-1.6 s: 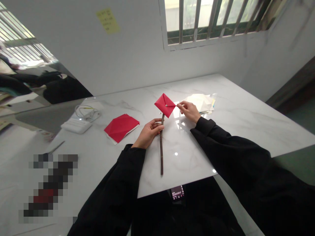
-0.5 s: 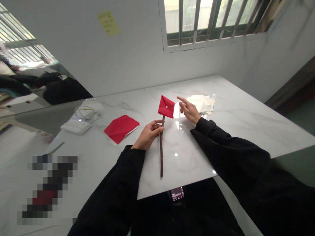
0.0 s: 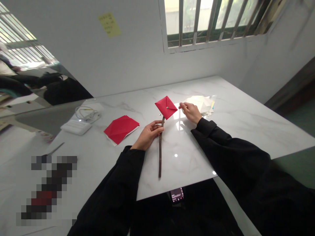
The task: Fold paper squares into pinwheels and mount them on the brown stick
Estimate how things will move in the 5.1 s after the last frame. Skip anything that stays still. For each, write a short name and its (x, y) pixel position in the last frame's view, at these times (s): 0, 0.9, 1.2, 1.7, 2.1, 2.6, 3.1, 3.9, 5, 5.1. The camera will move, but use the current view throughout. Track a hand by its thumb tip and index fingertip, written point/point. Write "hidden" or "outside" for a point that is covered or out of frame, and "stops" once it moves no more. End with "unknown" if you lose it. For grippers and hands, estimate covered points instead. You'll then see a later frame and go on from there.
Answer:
red folded paper pinwheel: (166, 108) (144, 103) (141, 108) (142, 115) (145, 116) (153, 118) (155, 120) (159, 117) (160, 120) (160, 120)
brown stick: (160, 147) (163, 135) (166, 135) (168, 142) (169, 144) (175, 155) (174, 161) (164, 160) (169, 160) (169, 160)
small metal pin: (167, 108) (145, 103) (142, 107) (142, 115) (145, 115) (153, 118) (156, 120) (160, 116) (160, 120) (159, 120)
left hand: (166, 129)/(164, 123) (157, 123)/(153, 119) (145, 116)/(144, 117) (143, 116)/(139, 118) (145, 117)/(143, 119) (152, 116)/(152, 119) (155, 119)/(156, 117) (159, 121)/(155, 119) (160, 120)/(159, 118) (160, 120)/(159, 118)
right hand: (180, 102)/(179, 110) (159, 136)/(161, 140) (161, 137)/(164, 141) (164, 147)/(168, 149) (160, 129)/(159, 131) (162, 119)/(161, 122) (162, 121)/(163, 121) (166, 118)/(167, 117) stops

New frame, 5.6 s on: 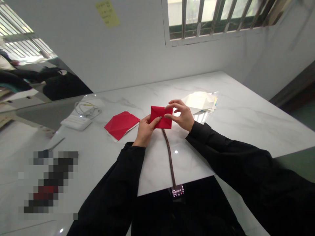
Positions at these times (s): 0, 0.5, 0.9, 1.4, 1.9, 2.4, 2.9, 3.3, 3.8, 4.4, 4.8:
left hand: (162, 117)/(160, 114) (163, 117)/(161, 114) (165, 120)/(164, 116) (165, 119)/(164, 119) (164, 119)/(164, 120) (163, 117)/(164, 118) (163, 117)/(165, 119) (164, 117)/(164, 120) (164, 117)/(164, 120) (154, 112)/(155, 116) (158, 113)/(158, 115)
right hand: (164, 115)/(165, 110) (164, 120)/(163, 118) (165, 118)/(164, 115) (165, 117)/(164, 116) (163, 121)/(163, 118) (164, 121)/(163, 117) (163, 121)/(163, 118) (163, 120)/(164, 119) (164, 116)/(164, 115) (171, 115)/(170, 114) (167, 110)/(166, 107)

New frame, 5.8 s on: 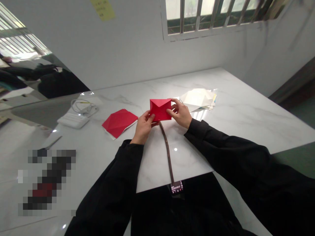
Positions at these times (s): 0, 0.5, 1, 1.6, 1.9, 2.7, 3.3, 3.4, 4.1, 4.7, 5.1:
left hand: (158, 113)/(156, 111) (164, 115)/(162, 115) (154, 109)/(150, 108) (150, 113)/(139, 102) (151, 114)/(138, 96) (153, 114)/(153, 115) (155, 116)/(152, 108) (154, 115)/(151, 108) (153, 115)/(150, 107) (151, 114)/(148, 106) (150, 114)/(145, 105)
right hand: (167, 111)/(167, 101) (163, 114)/(168, 94) (173, 108)/(169, 103) (173, 108)/(166, 102) (171, 108)/(168, 102) (174, 107)/(168, 103) (174, 106)/(170, 100) stops

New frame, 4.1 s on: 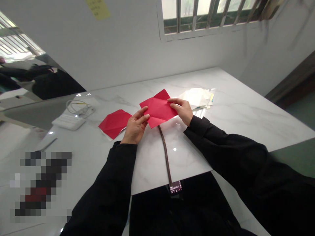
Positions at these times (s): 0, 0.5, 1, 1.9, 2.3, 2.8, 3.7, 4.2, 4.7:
red folded paper pinwheel: (158, 109) (159, 109) (158, 108) (157, 109) (156, 107) (152, 113) (117, 123) (113, 125) (110, 125)
left hand: (150, 116)/(147, 108) (148, 114)/(145, 107) (147, 114)/(142, 105) (150, 115)/(146, 106) (147, 113)/(143, 108) (147, 112)/(150, 110) (132, 130)/(128, 120) (131, 115)/(129, 111) (145, 115)/(148, 114)
right hand: (170, 105)/(167, 101) (171, 104)/(167, 102) (170, 104)/(167, 102) (169, 104)/(166, 102) (169, 104)/(167, 101) (164, 110)/(162, 107) (172, 99)/(169, 101) (183, 106)/(185, 98) (186, 103)/(186, 102)

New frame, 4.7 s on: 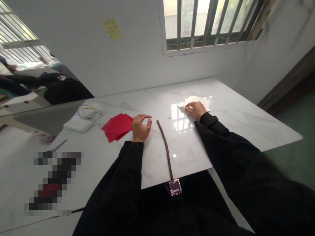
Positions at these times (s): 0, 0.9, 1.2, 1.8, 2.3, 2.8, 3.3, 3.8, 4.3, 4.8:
cream paper sheet: (194, 104) (165, 116) (164, 117) (159, 119) (159, 119) (158, 120) (159, 120) (161, 116) stops
left hand: (149, 119)/(151, 119) (154, 114)/(156, 116) (161, 119)/(159, 116) stops
right hand: (186, 109)/(186, 108) (168, 108)/(167, 113) (166, 110)/(166, 114) (159, 119)/(160, 119) (159, 119)/(160, 120) (159, 118)/(161, 120) (158, 122)/(161, 123) (160, 117)/(163, 118) (164, 111)/(163, 119) (161, 116)/(162, 119)

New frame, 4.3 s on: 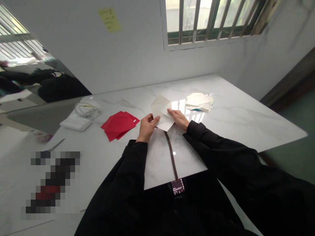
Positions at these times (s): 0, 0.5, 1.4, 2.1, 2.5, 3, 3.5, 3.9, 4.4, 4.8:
left hand: (161, 116)/(160, 116) (162, 116)/(160, 115) (166, 118)/(162, 116) (161, 115)/(159, 117) (153, 110)/(155, 114) (157, 112)/(157, 115) (160, 115)/(158, 116) (160, 115)/(158, 116) (150, 109)/(155, 112) (157, 112)/(158, 115)
right hand: (166, 108)/(164, 116) (163, 113)/(164, 116) (163, 116)/(164, 117) (162, 114)/(164, 117) (164, 112)/(170, 117) (164, 113)/(170, 117) (163, 114)/(168, 118) (162, 116)/(167, 119) (163, 114)/(169, 118) (164, 112)/(170, 117)

